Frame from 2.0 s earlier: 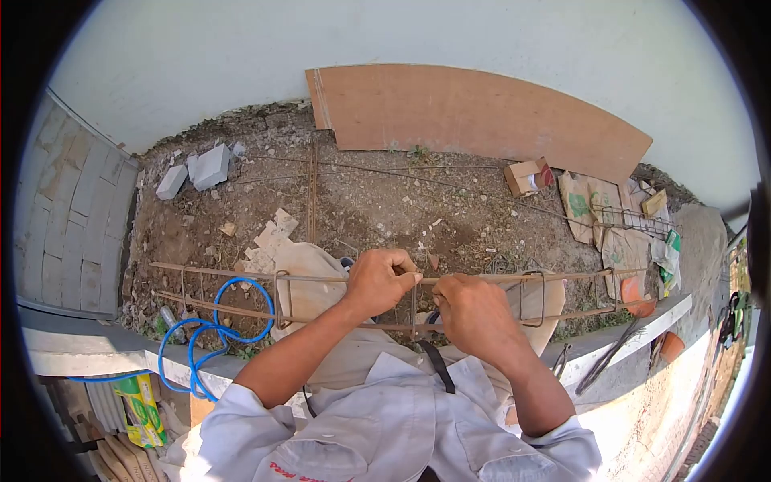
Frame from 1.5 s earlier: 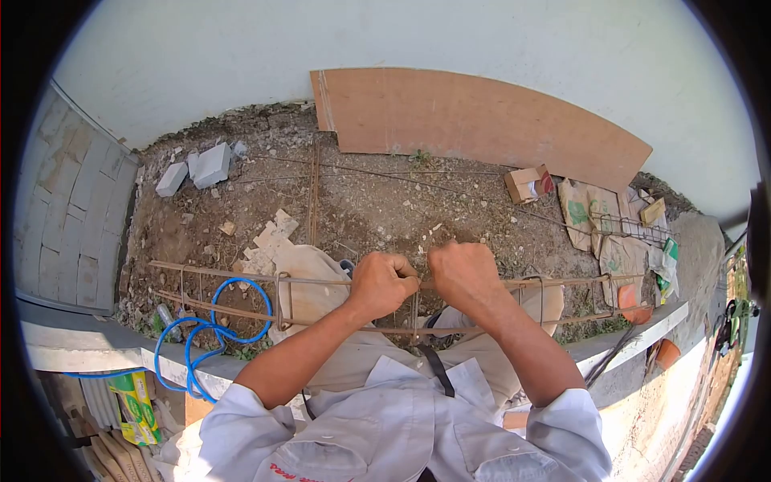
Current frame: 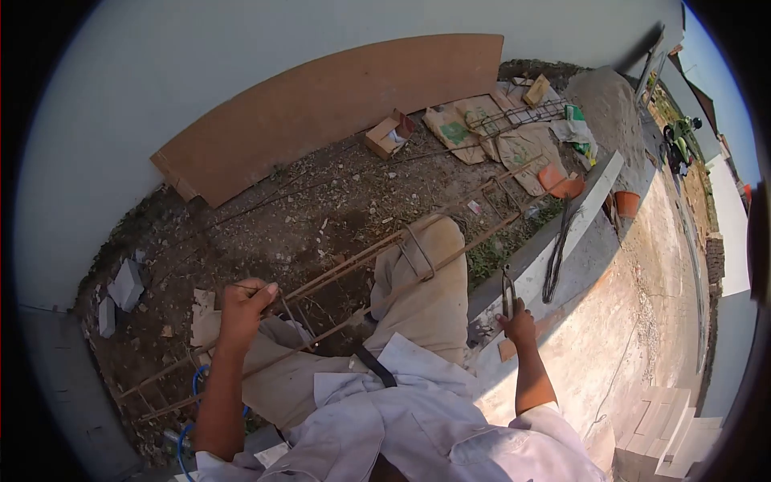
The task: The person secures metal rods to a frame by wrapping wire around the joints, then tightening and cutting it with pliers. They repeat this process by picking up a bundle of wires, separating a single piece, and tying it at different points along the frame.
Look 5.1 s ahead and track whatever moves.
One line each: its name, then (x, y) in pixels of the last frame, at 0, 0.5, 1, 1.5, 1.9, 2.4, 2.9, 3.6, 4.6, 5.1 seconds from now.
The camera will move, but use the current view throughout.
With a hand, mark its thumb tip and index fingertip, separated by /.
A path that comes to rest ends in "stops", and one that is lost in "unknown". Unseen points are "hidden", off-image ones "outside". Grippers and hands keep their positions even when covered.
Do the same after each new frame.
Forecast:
steel cutting pliers: (507, 295) (541, 264) (318, 250) (286, 247) (282, 255) (267, 219) (293, 222) (253, 240) (369, 262) (523, 297)
thin tie wire piece: (253, 288) (260, 291) (217, 278) (213, 282) (233, 272) (238, 230) (257, 230) hidden (230, 191) (330, 247)
left hand: (271, 286)/(273, 298) (272, 297)/(274, 292) (237, 281)/(242, 287) (222, 283)/(232, 291) (236, 268)/(241, 268) (300, 246)/(291, 237) (305, 242)/(288, 230) (273, 257)/(260, 249) (246, 189)/(273, 204) (333, 250)/(340, 268)
right hand: (496, 319)/(521, 298) (518, 285)/(512, 290) (354, 227)/(310, 215) (286, 216)/(254, 223) (272, 217)/(274, 207) (236, 225)/(227, 211) (280, 213)/(285, 208) (239, 222)/(239, 210) (393, 259)/(386, 248) (515, 316)/(531, 304)

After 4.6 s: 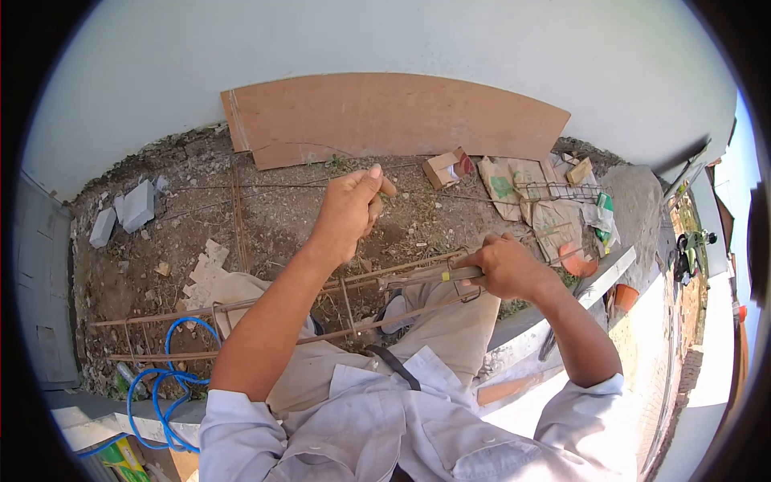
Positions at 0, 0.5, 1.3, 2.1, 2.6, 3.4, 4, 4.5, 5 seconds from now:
steel cutting pliers: (434, 276) (525, 349) (515, 349) stops
thin tie wire piece: (355, 163) (428, 251) (404, 328) (374, 360) (371, 355) (357, 343) (365, 329) (362, 329) (371, 348)
left hand: (376, 169)/(392, 193) (432, 254)/(427, 272) (396, 332)/(401, 316) (341, 346)/(332, 332) (348, 336)/(341, 330) (354, 330)/(344, 329) (355, 332)/(350, 333) (356, 336)/(346, 329) (359, 338)/(357, 333)
right hand: (466, 279)/(461, 268) (516, 363)/(532, 357) (427, 351)/(423, 336) (420, 390)/(414, 388) (399, 387)/(396, 386) (361, 359)/(363, 363) (385, 321)/(385, 313) (373, 330)/(384, 328) (386, 372)/(388, 366)

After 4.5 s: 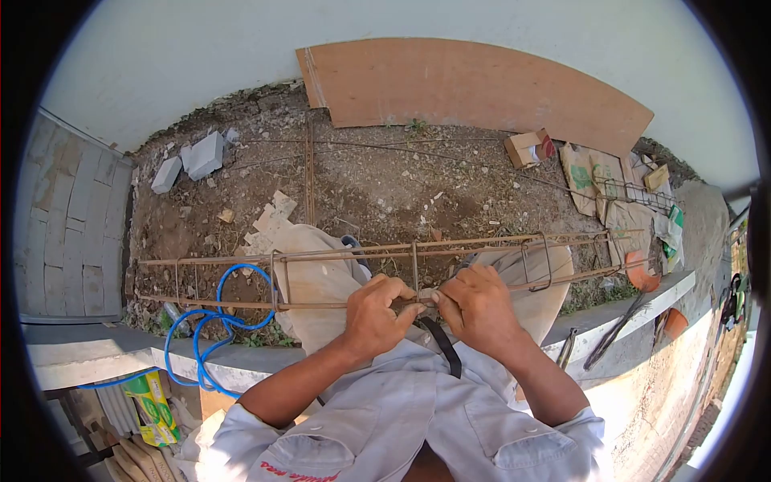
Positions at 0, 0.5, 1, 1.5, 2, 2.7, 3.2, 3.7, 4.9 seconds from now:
steel cutting pliers: (566, 348) (566, 348) (566, 348) (566, 348) (560, 356) (464, 315) (391, 316) (386, 316) (418, 362)
thin tie wire piece: (424, 301) (429, 323) (430, 302) (426, 315) (446, 333) (458, 351) (450, 352) (451, 354) hidden
left hand: (416, 308)/(407, 299) (419, 311)/(418, 305) (415, 312)/(416, 305) (416, 315)/(421, 308) (410, 319)/(407, 303) (417, 316)/(408, 309) (413, 316)/(404, 310) (409, 315)/(404, 309) (457, 356)/(459, 341)
right hand: (435, 304)/(447, 305) (439, 351)/(441, 345) (454, 316)/(457, 309) (552, 318)/(560, 316) (548, 368)/(560, 359) (524, 333)/(517, 307) (506, 333)/(484, 289) (503, 332)/(483, 289) (450, 400)/(462, 383)

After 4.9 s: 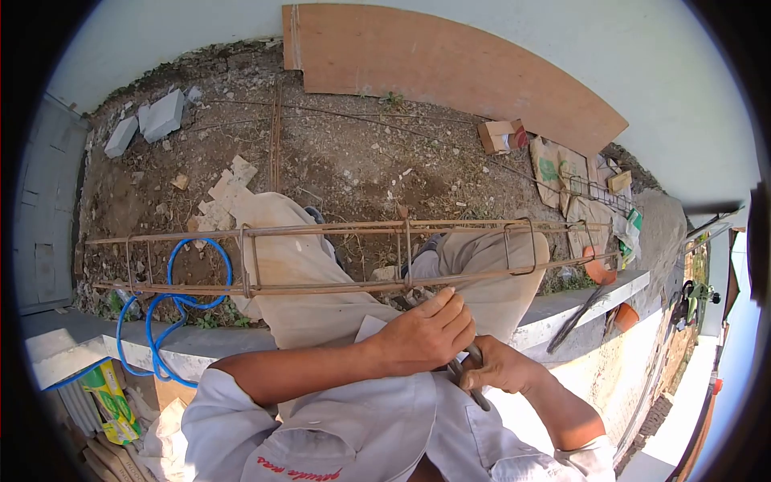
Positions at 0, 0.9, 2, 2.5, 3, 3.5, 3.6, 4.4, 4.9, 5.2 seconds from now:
steel cutting pliers: (452, 352) (463, 362) (440, 345) (457, 334) (472, 354) (481, 348) (483, 349) (530, 329) (549, 324) (531, 333)
left hand: (455, 340)/(457, 325) (465, 349)/(467, 340) (453, 362)/(449, 354) (458, 355)/(461, 347) (463, 358)/(486, 344) (456, 347)/(461, 335) (458, 344)/(460, 335) (486, 366)/(516, 331) (293, 399)/(290, 415) (311, 410)/(314, 424)
right hand: (454, 387)/(456, 367) (460, 390)/(475, 371) (432, 384)/(436, 383) (461, 383)/(487, 359) (458, 392)/(448, 386) (457, 384)/(459, 385) (460, 382)/(473, 368) (509, 364)/(504, 363) (533, 343)/(532, 345) (522, 348)/(519, 353)

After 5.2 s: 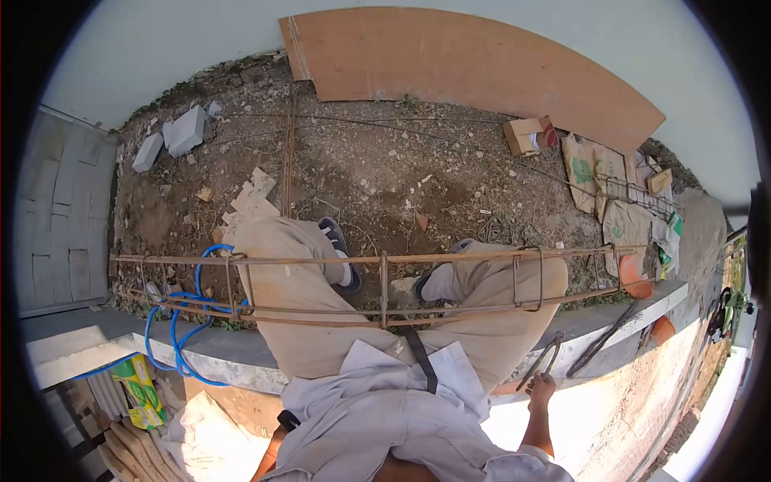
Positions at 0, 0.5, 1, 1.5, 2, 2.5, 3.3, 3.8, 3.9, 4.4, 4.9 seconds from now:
left hand: (309, 417)/(311, 430) (310, 422)/(314, 433) (313, 419)/(317, 431) (314, 414)/(318, 424) (315, 411)/(319, 420) (315, 408)/(318, 417) (314, 403)/(317, 410) (314, 403)/(317, 409) (314, 403)/(317, 409) (314, 403)/(317, 408) (320, 425)/(324, 429)
right hand: (539, 371)/(535, 377) (546, 361)/(561, 360) (551, 346)/(568, 340) (553, 333)/(571, 324) (550, 334)/(567, 323) (547, 339)/(564, 326) (544, 342)/(562, 328) (544, 343)/(561, 328) (544, 343)/(561, 328) (541, 345)/(558, 330) (550, 340)/(565, 326)

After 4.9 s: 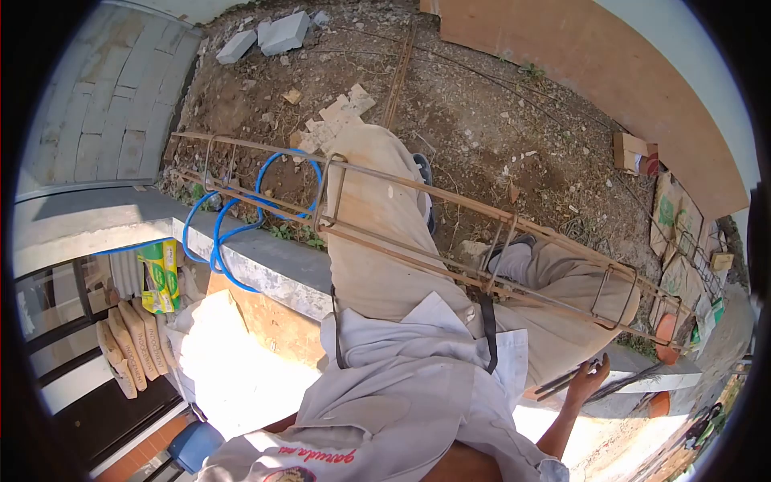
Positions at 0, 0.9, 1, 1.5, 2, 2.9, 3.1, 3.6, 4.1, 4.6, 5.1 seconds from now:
long rebar cage frame: (500, 253) (500, 253) (500, 253) (500, 253) (490, 247) (573, 280) (572, 280) (574, 278) (532, 244) stops
steel cutting pliers: (564, 380) (564, 380) (564, 380) (564, 380) (564, 380) (571, 378) (571, 380) (578, 388) stops
thin tie wire piece: hidden hidden hidden hidden hidden hidden hidden hidden (632, 365) (615, 358) (598, 338)
left hand: (344, 363)/(346, 369) (288, 290)/(291, 276) (290, 288)/(290, 274) (258, 281)/(257, 273) (342, 261)/(339, 245) (592, 344)/(601, 327) (591, 344)/(598, 327) (594, 340)/(604, 324) (619, 326)/(603, 322) (616, 320)/(600, 321) (604, 326)/(599, 319)
right hand: (588, 362)/(606, 354) (597, 355)/(613, 347) (596, 357)/(612, 349) (595, 359)/(612, 354) (608, 358)/(624, 355) (584, 373)/(584, 377) (586, 374)/(584, 377) (605, 400)/(605, 400) (620, 378)/(623, 382) (602, 374)/(609, 376) (593, 349)/(601, 348)

